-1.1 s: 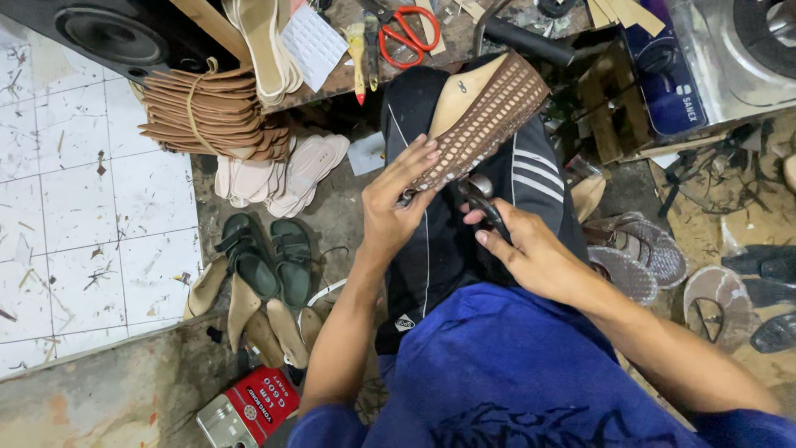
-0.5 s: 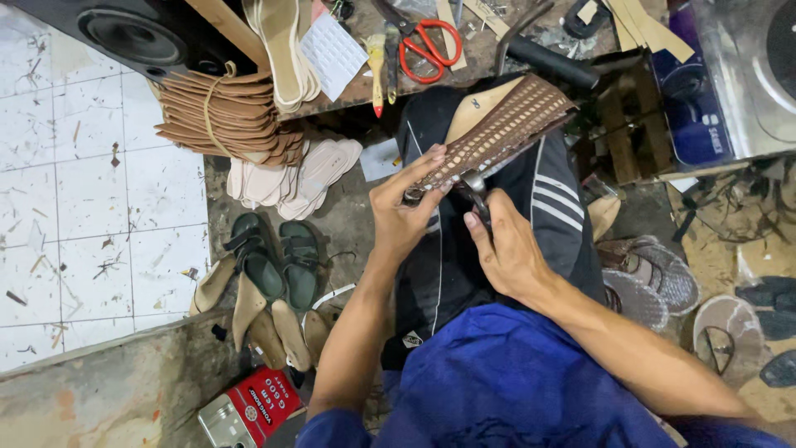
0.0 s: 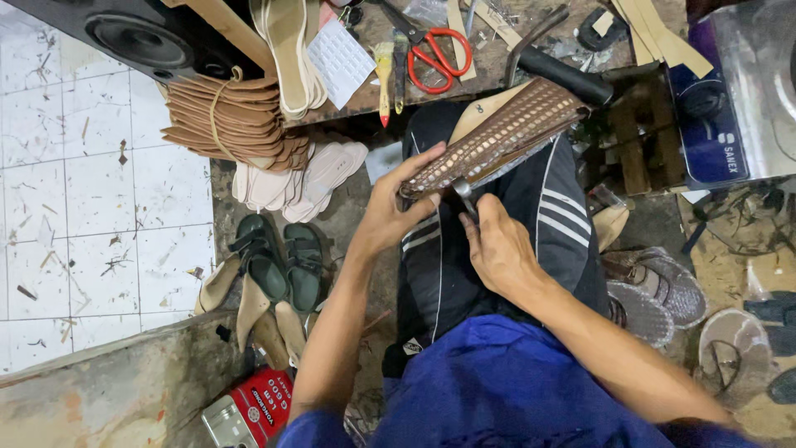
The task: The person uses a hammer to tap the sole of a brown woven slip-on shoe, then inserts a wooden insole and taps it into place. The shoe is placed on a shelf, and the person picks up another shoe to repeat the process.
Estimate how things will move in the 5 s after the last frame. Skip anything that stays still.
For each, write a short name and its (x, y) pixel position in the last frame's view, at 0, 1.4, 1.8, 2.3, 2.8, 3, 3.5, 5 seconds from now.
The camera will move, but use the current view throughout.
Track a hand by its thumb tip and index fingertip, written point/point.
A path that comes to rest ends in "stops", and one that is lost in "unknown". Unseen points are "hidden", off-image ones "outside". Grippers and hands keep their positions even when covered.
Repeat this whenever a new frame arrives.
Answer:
brown woven shoe on a wooden last: (498, 134) (493, 136) (519, 181) (464, 116) (482, 127) (479, 131) (479, 132) (483, 140)
metal lasting pincers with hammer head: (470, 207) (459, 209) (469, 299) stops
left hand: (444, 191)/(442, 148) (443, 194)/(443, 144) (432, 211)/(449, 183) (451, 153)/(452, 131) (461, 163)/(464, 135) (461, 166)/(462, 139) (462, 175)/(460, 145) (467, 115)/(477, 104)
right hand: (465, 220)/(480, 213) (456, 236)/(471, 230) (552, 155)/(550, 128) (519, 185)/(527, 147) (546, 160)/(542, 143) (533, 145)/(552, 103) (506, 109)/outside (490, 206)/(513, 166)

